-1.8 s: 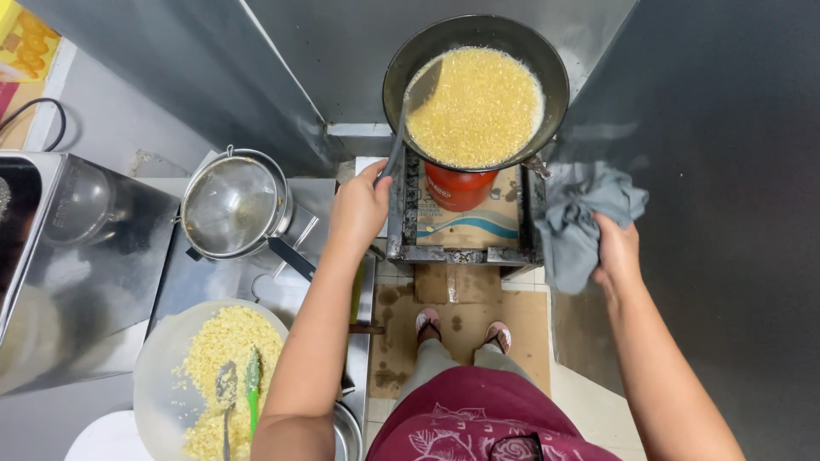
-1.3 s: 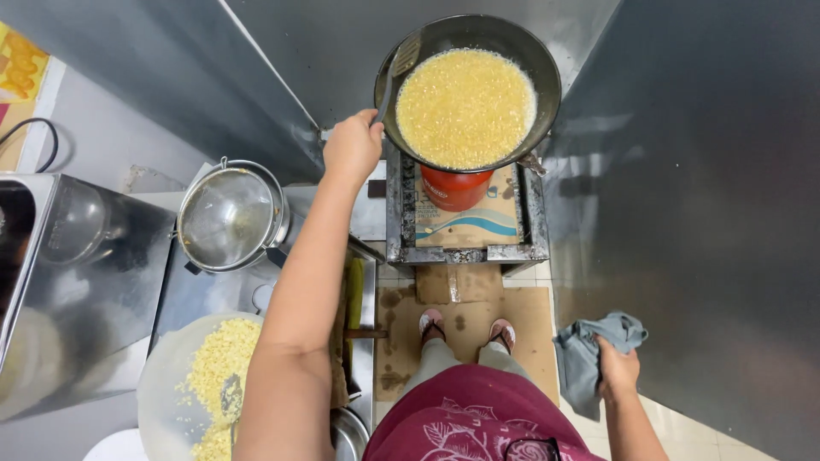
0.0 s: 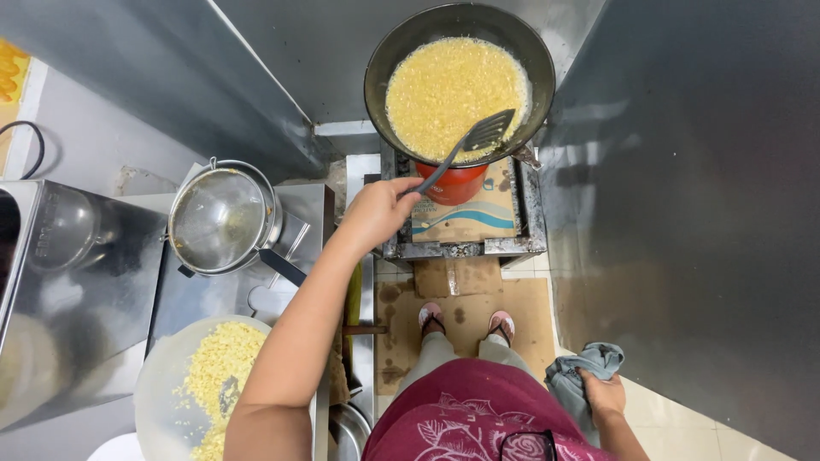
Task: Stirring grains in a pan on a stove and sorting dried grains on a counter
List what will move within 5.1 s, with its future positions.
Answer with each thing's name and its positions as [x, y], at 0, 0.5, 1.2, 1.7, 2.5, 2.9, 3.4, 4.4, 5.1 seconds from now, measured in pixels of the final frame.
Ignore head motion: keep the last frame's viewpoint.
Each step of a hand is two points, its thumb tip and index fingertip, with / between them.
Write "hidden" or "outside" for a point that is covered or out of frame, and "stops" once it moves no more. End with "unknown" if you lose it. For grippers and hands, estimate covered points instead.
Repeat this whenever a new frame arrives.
dark slotted spatula: [457, 150] [421, 116] [396, 98] [461, 114] [421, 113] [419, 115] [419, 119] [424, 123] [415, 116]
left hand: [416, 195]/[423, 183] [392, 162]/[395, 153] [381, 141]/[380, 133] [432, 167]/[435, 154] [401, 162]/[401, 151] [401, 159]/[400, 151] [399, 158]/[399, 150] [394, 154]/[401, 150] [388, 153]/[392, 147]

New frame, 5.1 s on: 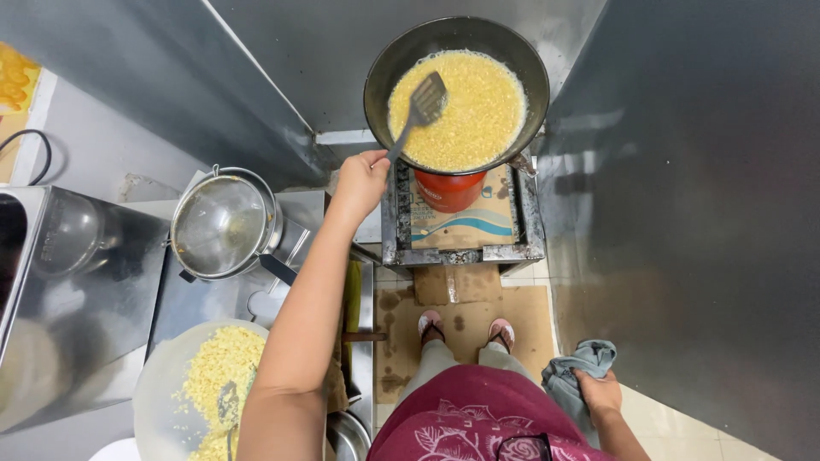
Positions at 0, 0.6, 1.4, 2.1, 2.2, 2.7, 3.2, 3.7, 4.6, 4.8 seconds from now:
dark slotted spatula: [410, 124] [404, 161] [435, 76] [430, 140] [424, 146] [407, 162] [426, 101] [448, 99] [395, 164] [413, 163]
left hand: [384, 160]/[388, 154] [335, 197]/[366, 193] [403, 122]/[409, 119] [373, 196]/[394, 182] [370, 195]/[386, 186] [363, 191]/[369, 192] [400, 142]/[400, 135] [413, 156]/[423, 145] [344, 192]/[343, 193] [371, 196]/[378, 188]

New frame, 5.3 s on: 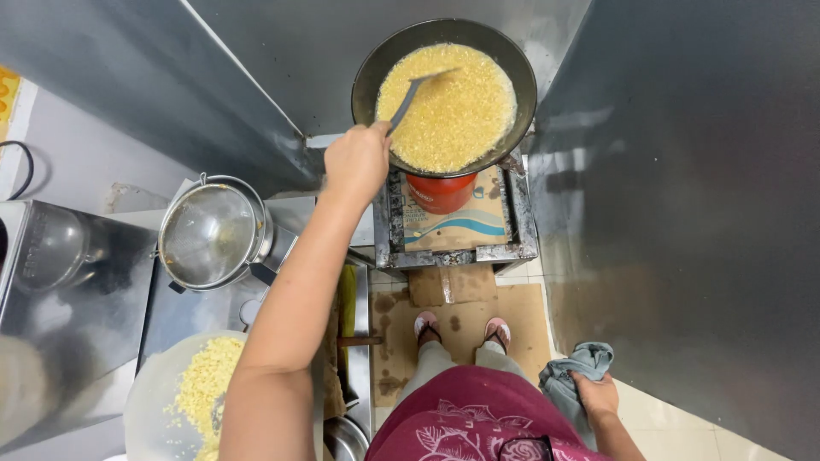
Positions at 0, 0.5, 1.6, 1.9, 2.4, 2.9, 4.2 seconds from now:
dark slotted spatula: [411, 91] [423, 117] [414, 171] [448, 148] [417, 119] [427, 119] [451, 135]
grey-blue cloth: [570, 380] [569, 379] [523, 191] [521, 185] stops
left hand: [386, 141]/[387, 131] [392, 172]/[402, 159] [383, 206]/[385, 203] [418, 197]/[417, 193] [397, 172]/[400, 171] [404, 172]/[407, 166] [431, 190]/[433, 183]
right hand: [569, 369]/[586, 370] [568, 368]/[584, 369] [521, 162]/[547, 159] [517, 165]/[540, 157] [520, 168]/[537, 156] stops

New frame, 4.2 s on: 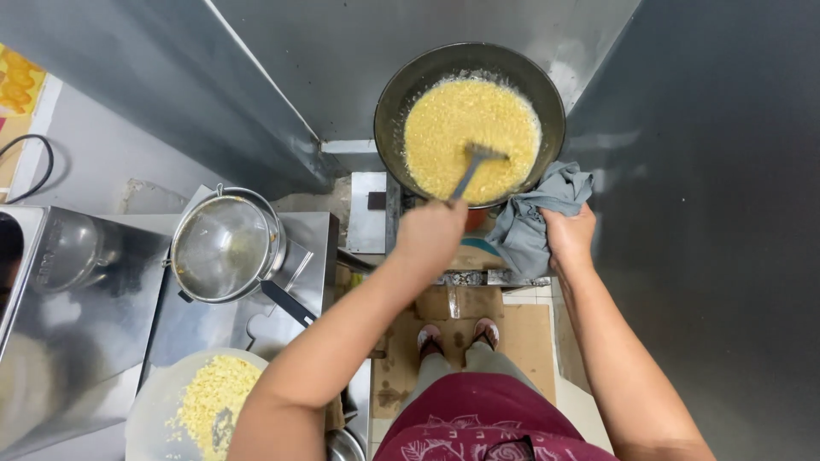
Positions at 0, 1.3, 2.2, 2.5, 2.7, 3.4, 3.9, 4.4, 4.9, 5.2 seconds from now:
dark slotted spatula: [471, 166] [439, 187] [427, 163] [463, 147] [429, 172] [477, 163] [474, 162] [475, 158] [470, 158] [445, 184]
left hand: [447, 221]/[450, 213] [429, 251]/[428, 247] [423, 220]/[426, 224] [443, 197]/[446, 187] [427, 228]/[427, 234] [458, 218]/[461, 212] [458, 218]/[459, 212] [455, 208]/[456, 197] [453, 208]/[455, 197] [443, 240]/[442, 241]

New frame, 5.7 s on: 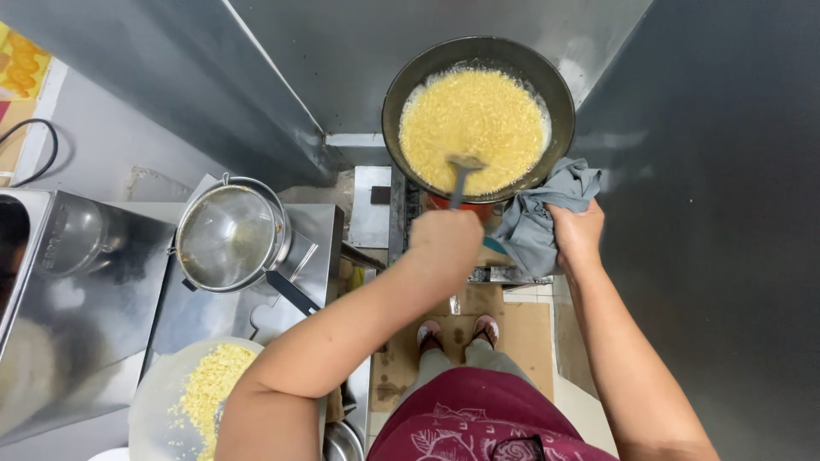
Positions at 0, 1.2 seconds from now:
dark slotted spatula: [460, 179] [394, 98]
left hand: [458, 237]/[458, 242] [373, 130]/[373, 124]

